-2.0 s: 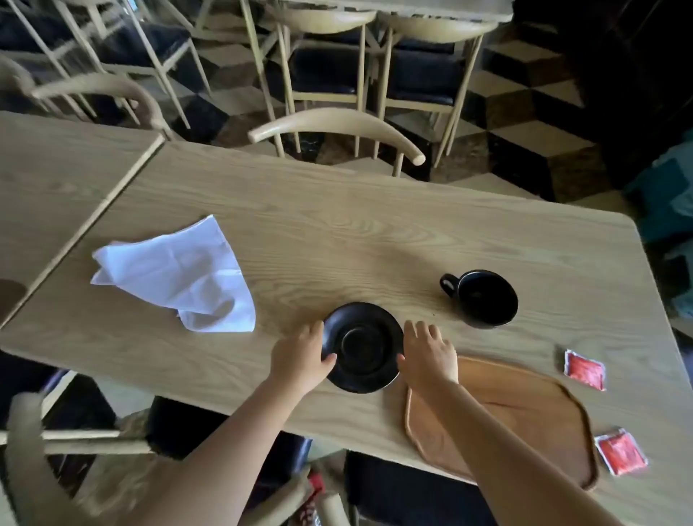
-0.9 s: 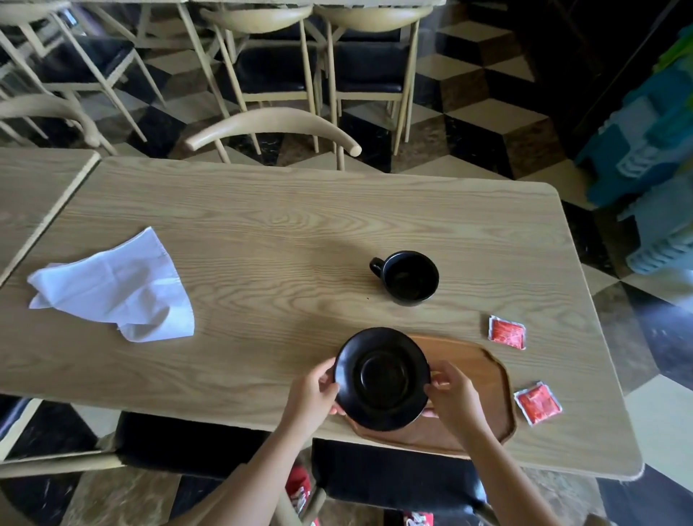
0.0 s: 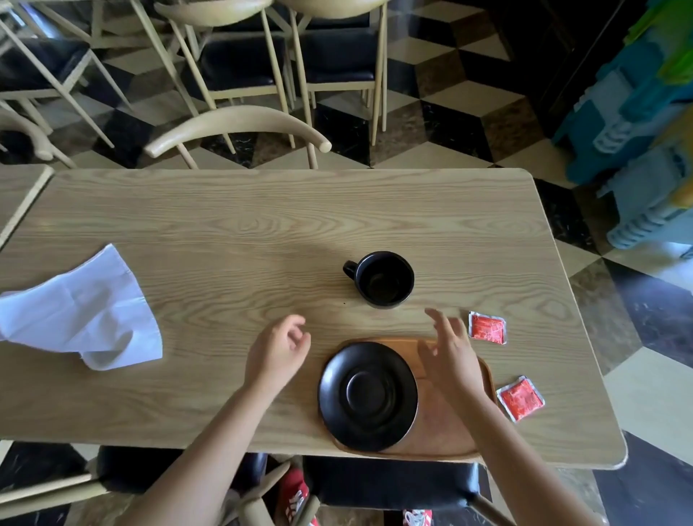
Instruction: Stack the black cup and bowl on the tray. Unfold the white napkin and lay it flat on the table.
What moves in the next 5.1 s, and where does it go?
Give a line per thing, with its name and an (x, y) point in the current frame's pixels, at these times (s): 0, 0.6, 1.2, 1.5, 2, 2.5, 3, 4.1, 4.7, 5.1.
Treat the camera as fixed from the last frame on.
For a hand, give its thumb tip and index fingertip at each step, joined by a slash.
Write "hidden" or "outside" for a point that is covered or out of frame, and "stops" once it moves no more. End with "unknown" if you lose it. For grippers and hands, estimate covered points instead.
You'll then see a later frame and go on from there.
black cup: (383, 279) (383, 279) (386, 292) (389, 293) (364, 367) (366, 393) stops
left hand: (308, 336)/(305, 321) (343, 296)/(349, 259) (368, 304)/(355, 293) (366, 309)/(359, 295) (332, 387)/(331, 375) (339, 408)/(331, 392) (338, 403)/(331, 384) outside outside outside
right hand: (422, 342)/(424, 311) (410, 306)/(395, 289) (415, 302)/(401, 287) (420, 304)/(406, 282) (394, 370)/(394, 343) (397, 397)/(394, 375) (398, 394)/(397, 377) (160, 506)/(166, 466) outside (102, 449)/(94, 403)

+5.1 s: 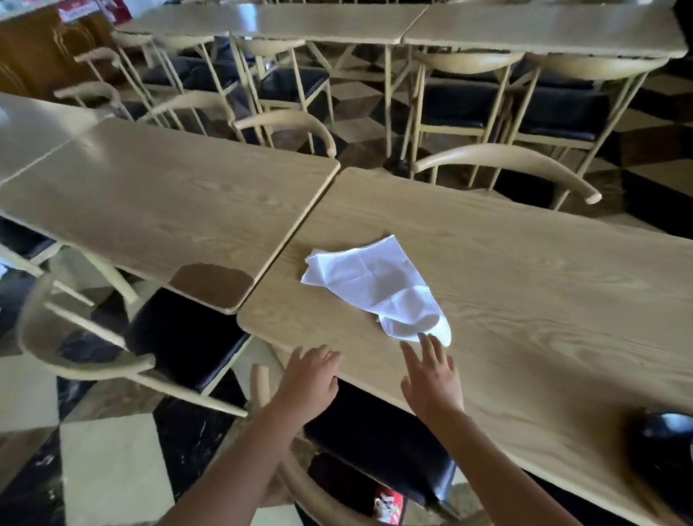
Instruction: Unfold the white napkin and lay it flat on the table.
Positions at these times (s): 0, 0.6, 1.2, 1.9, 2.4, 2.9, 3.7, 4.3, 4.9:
white cloth napkin: (378, 286) (378, 286) (375, 291) (375, 298) (425, 298) (423, 255) (424, 263) (418, 313) (418, 312)
left hand: (330, 382)/(337, 366) (385, 341)/(400, 316) (387, 282)/(385, 287) (370, 248)/(370, 259) (314, 220)/(318, 228) (346, 144)/(343, 154) (329, 279)/(332, 285) (319, 336)/(314, 354) (397, 343)/(408, 318)
right hand: (413, 408)/(408, 365) (425, 344)/(417, 344) (422, 288)/(412, 278) (428, 243)/(421, 249) (520, 227)/(505, 226) (569, 164)/(555, 173) (501, 333)/(498, 334) (486, 443)/(481, 427) (415, 351)/(429, 329)

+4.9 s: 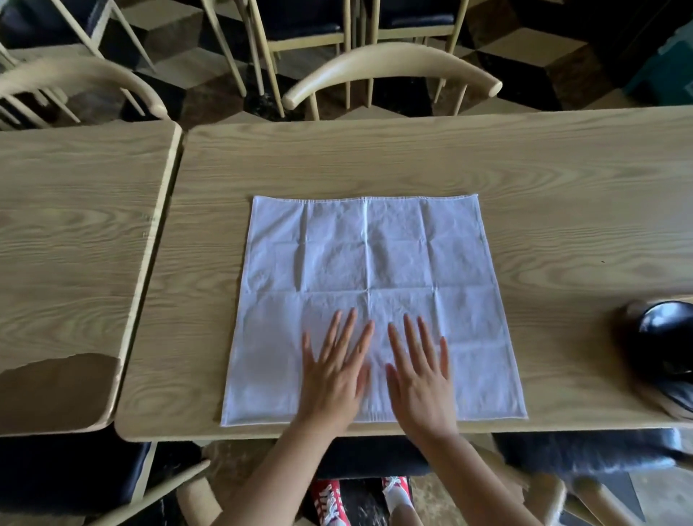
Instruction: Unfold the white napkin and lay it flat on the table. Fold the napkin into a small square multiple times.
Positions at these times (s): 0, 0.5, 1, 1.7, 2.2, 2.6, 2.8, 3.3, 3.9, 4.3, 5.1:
white cloth napkin: (370, 304) (370, 304) (370, 304) (370, 304) (370, 304) (370, 304) (370, 304) (372, 313) (369, 325) (359, 359) (368, 317)
left hand: (365, 360)/(366, 320) (287, 355)/(266, 316) (373, 292)/(377, 265) (367, 244)/(366, 213) (290, 228)/(274, 197) (294, 375)/(296, 324) (278, 443)/(279, 386) (255, 431)/(260, 422) (247, 429)/(244, 433) (211, 398)/(223, 401) (254, 254)/(259, 257)
right hand: (392, 362)/(395, 323) (459, 360)/(477, 323) (385, 291)/(387, 261) (380, 228)/(383, 200) (442, 214)/(458, 185) (451, 358)/(448, 313) (474, 427)/(464, 378) (492, 430)/(476, 409) (498, 429)/(491, 425) (500, 426)/(505, 419) (471, 267)/(471, 263)

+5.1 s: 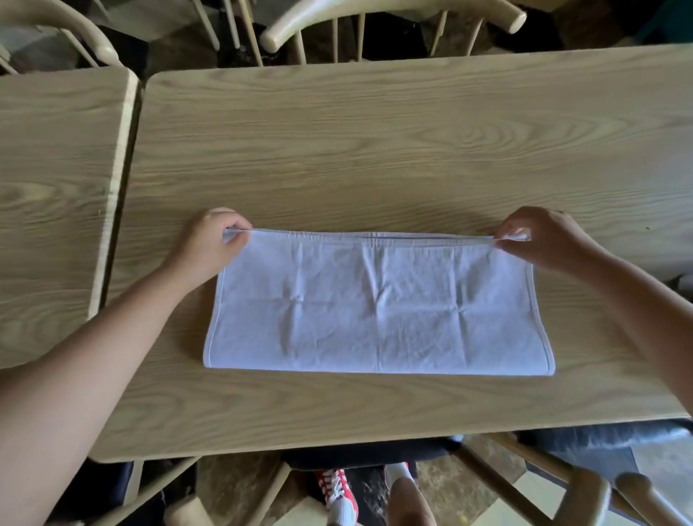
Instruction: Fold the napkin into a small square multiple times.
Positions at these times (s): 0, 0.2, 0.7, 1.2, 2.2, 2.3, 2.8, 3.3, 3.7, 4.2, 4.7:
white cloth napkin: (378, 303) (378, 300) (373, 304) (373, 304) (373, 304) (373, 304) (375, 303) (375, 303) (355, 310) (293, 309) (306, 309)
left hand: (239, 233)/(246, 236) (241, 230)/(248, 229) (315, 252)/(312, 212) (272, 290)/(259, 249) (305, 369)/(274, 317) (305, 370)/(274, 316) (306, 371)/(276, 316) (305, 370)/(274, 316) (306, 369)/(274, 317) (181, 351)/(208, 354) (213, 316)/(213, 333)
right hand: (498, 241)/(498, 236) (496, 235)/(495, 232) (418, 246)/(420, 210) (472, 273)/(489, 230) (496, 350)/(526, 309) (495, 350)/(544, 315) (543, 334)/(546, 334) (536, 341)/(537, 336) (492, 280)/(489, 265) (215, 369)/(229, 330) (350, 390)/(365, 319)

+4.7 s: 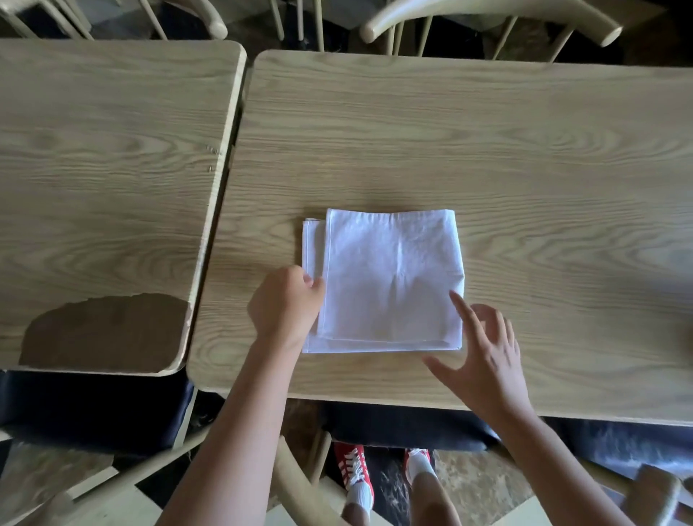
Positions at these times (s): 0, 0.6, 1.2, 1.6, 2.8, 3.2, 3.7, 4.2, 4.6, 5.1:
white cloth napkin: (388, 282) (392, 280) (378, 283) (391, 288) (403, 296) (403, 296) (403, 316) (407, 356) (407, 362) (413, 356)
left hand: (313, 273)/(311, 289) (326, 287)/(326, 287) (299, 294)/(304, 299) (312, 298)/(313, 306) (413, 325)/(413, 282) (387, 347)/(388, 300) (371, 371)/(370, 320) (340, 433)/(365, 363) (316, 393)/(353, 363) (309, 366)/(345, 348)
right hand: (429, 360)/(454, 294) (443, 342)/(460, 298) (457, 349)/(447, 303) (470, 355)/(460, 320) (441, 301)/(464, 259) (441, 341)/(454, 296) (455, 364)/(471, 319) (470, 449)/(465, 369) (487, 415)/(476, 369) (506, 387)/(482, 368)

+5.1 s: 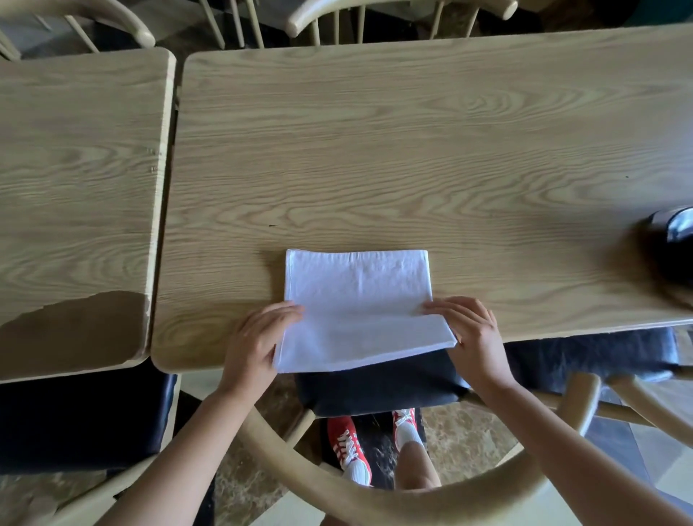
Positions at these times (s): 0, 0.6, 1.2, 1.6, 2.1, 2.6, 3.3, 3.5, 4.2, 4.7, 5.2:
white cloth napkin: (362, 310) (357, 283) (351, 281) (351, 281) (355, 273) (358, 280) (355, 286) (354, 284) (352, 258) stops
left hand: (268, 334)/(299, 313) (288, 294)/(285, 304) (328, 277)/(319, 235) (338, 289)/(329, 250) (321, 267)/(325, 224) (403, 287)/(414, 240) (313, 351)/(338, 299) (324, 346)/(339, 301) (326, 273)/(321, 289) (328, 256)/(311, 238) (352, 262)/(345, 225)
right hand: (445, 323)/(424, 311) (432, 291)/(427, 297) (380, 282)/(385, 241) (365, 289)/(364, 249) (395, 301)/(410, 264) (374, 389)/(371, 346) (396, 336)/(383, 332) (390, 323)/(383, 322) (377, 269)/(384, 280) (381, 253)/(396, 240) (362, 246)/(357, 216)

